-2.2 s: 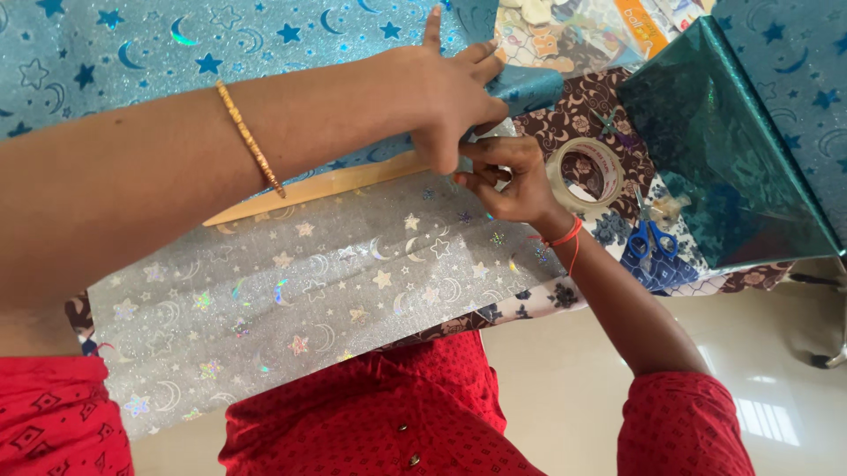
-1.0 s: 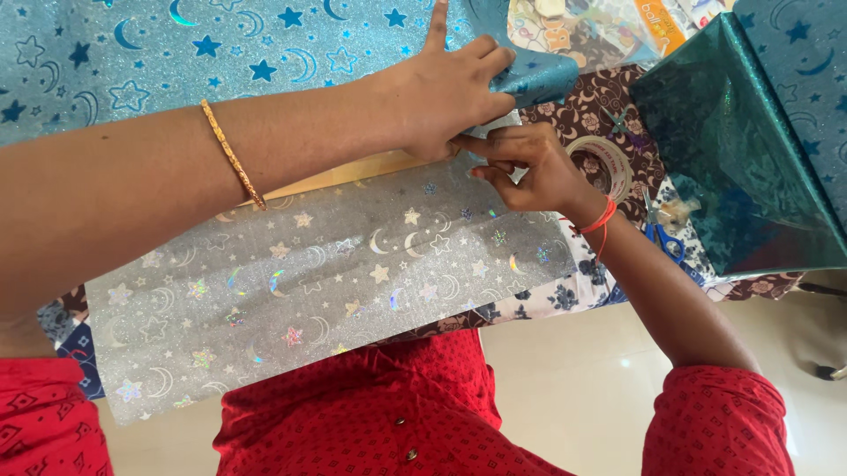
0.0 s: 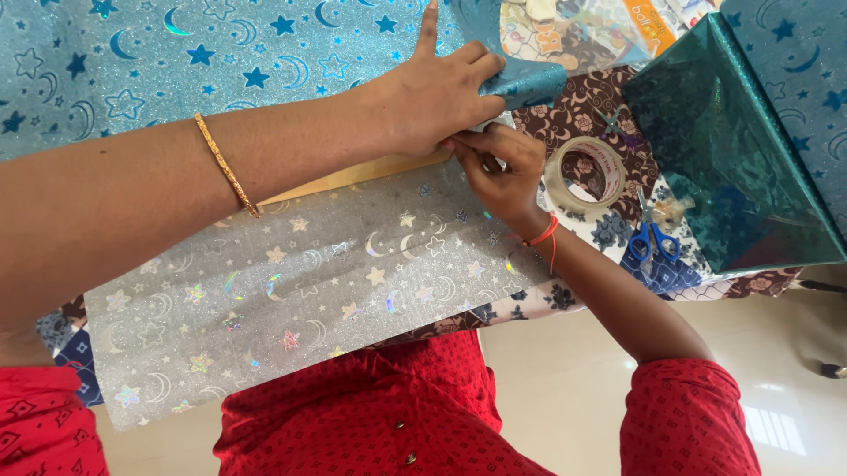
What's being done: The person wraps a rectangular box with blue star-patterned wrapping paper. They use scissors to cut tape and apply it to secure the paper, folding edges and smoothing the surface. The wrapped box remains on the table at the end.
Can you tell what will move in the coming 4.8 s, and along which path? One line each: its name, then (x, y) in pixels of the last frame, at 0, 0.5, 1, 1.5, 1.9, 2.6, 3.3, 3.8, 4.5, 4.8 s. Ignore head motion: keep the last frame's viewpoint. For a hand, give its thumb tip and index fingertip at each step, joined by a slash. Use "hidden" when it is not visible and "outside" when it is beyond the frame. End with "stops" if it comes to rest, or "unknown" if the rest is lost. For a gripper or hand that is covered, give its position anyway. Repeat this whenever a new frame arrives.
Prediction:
blue star-patterned wrapping paper sheet: (311, 212) (311, 211) (311, 210) (308, 211) (305, 209) (312, 197) (186, 200) (189, 195) (117, 211) (178, 111)
left hand: (442, 146)/(483, 107) (414, 157)/(487, 106) (425, 149)/(485, 105) (414, 148)/(486, 107) (415, 148)/(485, 105) (436, 162)/(515, 129) (151, 455)/(112, 425) (179, 417)/(184, 397) (66, 383)/(55, 371) outside
right hand: (453, 143)/(455, 135) (460, 140)/(461, 136) (461, 136)/(464, 131) (463, 134)/(463, 132) (468, 127)/(491, 128) (603, 258)/(566, 264) (571, 303)/(552, 312) (451, 306)/(460, 287) (466, 272)/(452, 270) (459, 133)/(443, 123)

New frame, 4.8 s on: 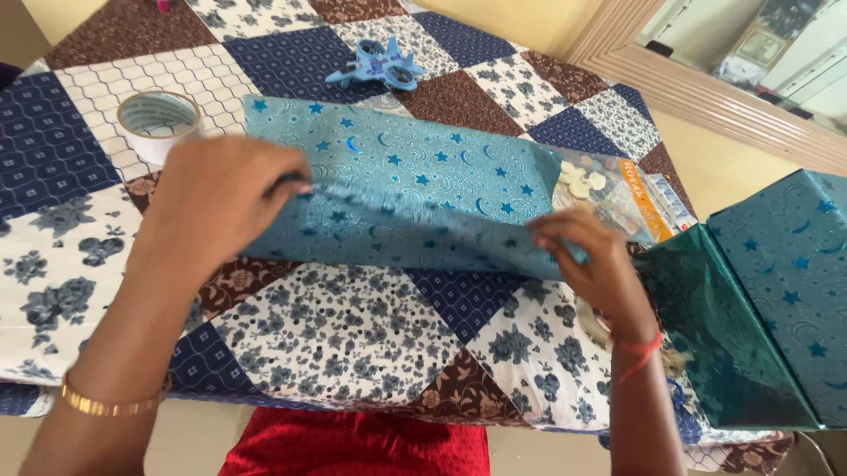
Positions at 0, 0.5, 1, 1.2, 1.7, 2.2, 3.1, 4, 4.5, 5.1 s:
blue star-patterned wrapping paper sheet: (404, 198) (421, 200) (408, 187) (408, 178) (416, 181) (436, 194) (405, 202) (422, 205) (431, 203) (431, 197)
left hand: (299, 191)/(299, 189) (322, 157)/(335, 150) (430, 259)/(443, 217) (435, 267)/(437, 212) (434, 261)/(432, 211) (433, 204)/(431, 176) (261, 185)/(287, 141) (212, 229)/(221, 239) (195, 239)/(158, 226) (453, 280)/(459, 228)
right hand: (544, 246)/(537, 237) (525, 198)/(523, 195) (528, 188)/(527, 186) (536, 191)/(534, 185) (467, 273)/(483, 219) (470, 265)/(480, 217) (493, 240)/(487, 233) (492, 235)/(485, 228) (488, 231)/(484, 226) (482, 243)/(488, 228)

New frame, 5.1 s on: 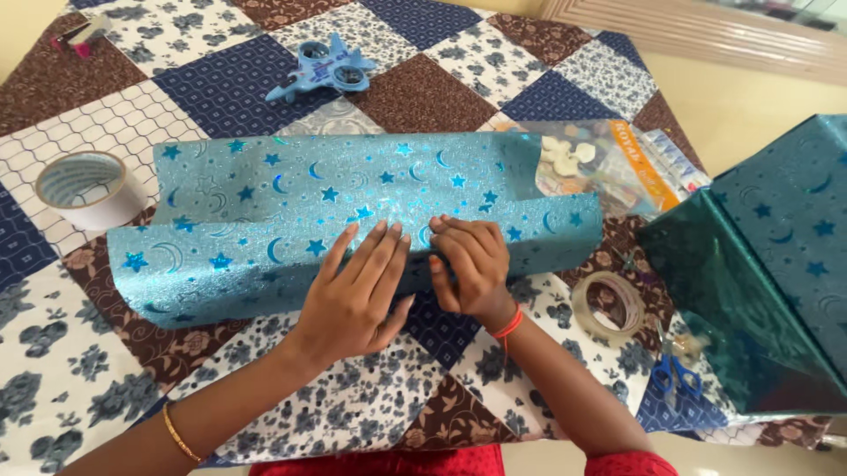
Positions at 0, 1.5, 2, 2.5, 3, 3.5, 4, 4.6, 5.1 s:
blue star-patterned wrapping paper sheet: (357, 218) (402, 207) (407, 201) (412, 199) (408, 196) (406, 197) (397, 200) (349, 207) (351, 197)
clear tape roll: (607, 307) (603, 291) (605, 321) (538, 323) stops
small piece of clear tape: hidden hidden hidden hidden hidden (635, 296) (628, 291) (582, 272) (395, 219)
left hand: (409, 299)/(404, 242) (406, 295)/(393, 241) (404, 296)/(391, 240) (405, 296)/(392, 237) (404, 294)/(392, 236) (405, 296)/(397, 236) (406, 296)/(403, 231) (404, 271)/(385, 210) (379, 278)/(379, 233)
right hand: (433, 254)/(436, 237) (631, 333)/(637, 312) (626, 345)/(624, 332) (608, 329)/(601, 313) (624, 290)/(618, 276) (630, 293)/(623, 274) (649, 292)/(637, 276) (606, 266)/(603, 248) (414, 209)/(417, 182)

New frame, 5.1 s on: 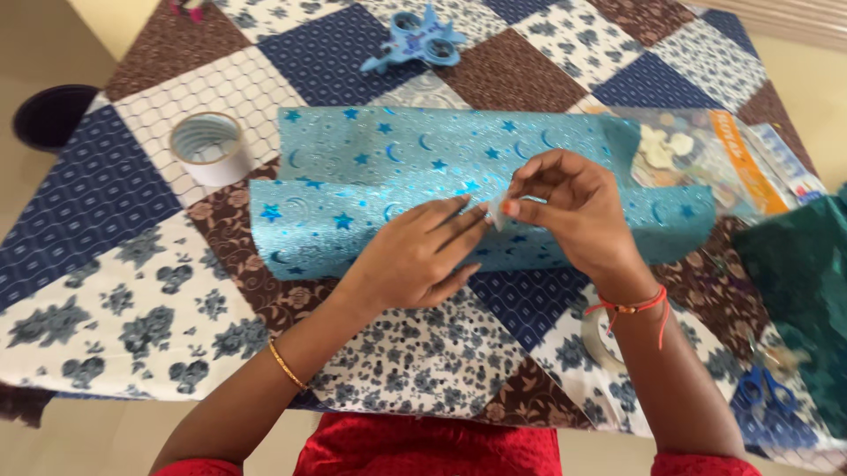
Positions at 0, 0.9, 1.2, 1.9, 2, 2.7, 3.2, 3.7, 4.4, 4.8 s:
blue star-patterned wrapping paper sheet: (457, 185) (457, 196) (453, 214) (467, 209) (466, 210) (467, 212) (468, 209) (468, 195) (456, 197) (424, 192)
small piece of clear tape: (498, 212) (468, 203) (421, 186) (406, 183) (406, 182) (402, 190) (404, 193) (410, 185) (407, 188) hidden
left hand: (472, 267)/(480, 224) (412, 243)/(406, 214) (412, 254)/(399, 213) (410, 259)/(398, 215) (411, 259)/(398, 215) (423, 262)/(409, 203) (437, 280)/(405, 213) (441, 289)/(403, 214) (442, 294)/(408, 208) (450, 279)/(393, 203)
right hand: (518, 204)/(526, 177) (481, 204)/(490, 173) (432, 195)/(432, 162) (422, 189)/(400, 160) (421, 192)/(397, 164) (413, 194)/(391, 163) (420, 204)/(400, 128) (405, 183)/(431, 131) (428, 150)/(475, 130) (745, 361)/(814, 414)

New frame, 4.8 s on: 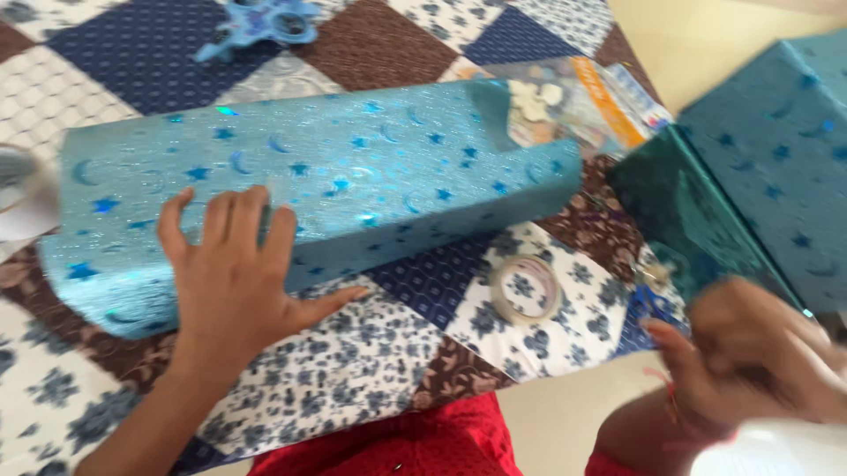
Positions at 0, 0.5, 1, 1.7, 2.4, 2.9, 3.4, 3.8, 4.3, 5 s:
blue star-patterned wrapping paper sheet: (324, 192) (416, 245) stops
clear tape roll: (525, 291) (525, 291) (532, 301) (529, 269) (428, 168) (379, 143) (392, 130) (403, 134) (416, 150) (406, 227)
blue-handled scissors: (648, 301) (648, 301) (680, 307) (618, 348) stops
left hand: (361, 288)/(280, 218) (536, 352)/(532, 310) (533, 345)/(544, 297) (521, 294)/(524, 276) (389, 219)/(434, 162) (427, 166)/(385, 171) (439, 186)/(386, 128) (441, 146)/(391, 159) (427, 212)/(403, 141) (401, 263)/(451, 178)
right hand: (642, 306)/(702, 341) (682, 367)/(695, 387) (632, 316)/(646, 315) (603, 277)/(603, 256) (449, 183)/(461, 130) (447, 126)/(448, 111) (427, 103)/(427, 96) (478, 81)/(467, 86) (518, 73)/(503, 79) (524, 100)/(515, 108)

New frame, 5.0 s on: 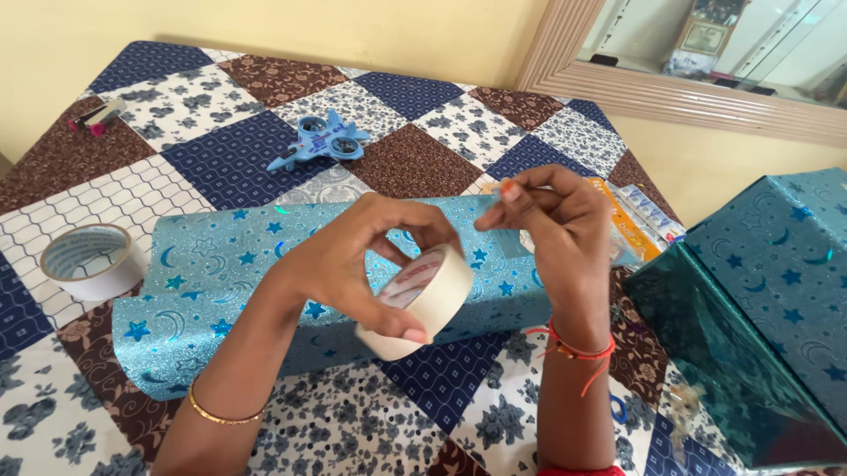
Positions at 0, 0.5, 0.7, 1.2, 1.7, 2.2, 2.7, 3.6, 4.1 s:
clear tape roll: (416, 301) (391, 321) (391, 322) (405, 327) (437, 323) (451, 325) (451, 342) (439, 350) (430, 361)
blue-handled scissors: (617, 407) (617, 407) (617, 407) (617, 407) (617, 407) (607, 416) (600, 414) (556, 360) (526, 350)
left hand: (408, 331)/(452, 254) (378, 330)/(469, 213) (367, 328)/(464, 255) (371, 356)/(471, 228) (427, 375)/(492, 216) (439, 381)/(498, 219) (435, 402)/(509, 236) (419, 408)/(509, 247) (403, 419)/(503, 262)
right hand: (510, 184)/(504, 192) (486, 210)/(484, 219) (491, 216)/(488, 223) (728, 216)/(653, 198) (589, 358)/(589, 347) (590, 417)/(596, 398) (594, 430)/(621, 426) (546, 391)/(525, 369) (510, 378)/(507, 351)

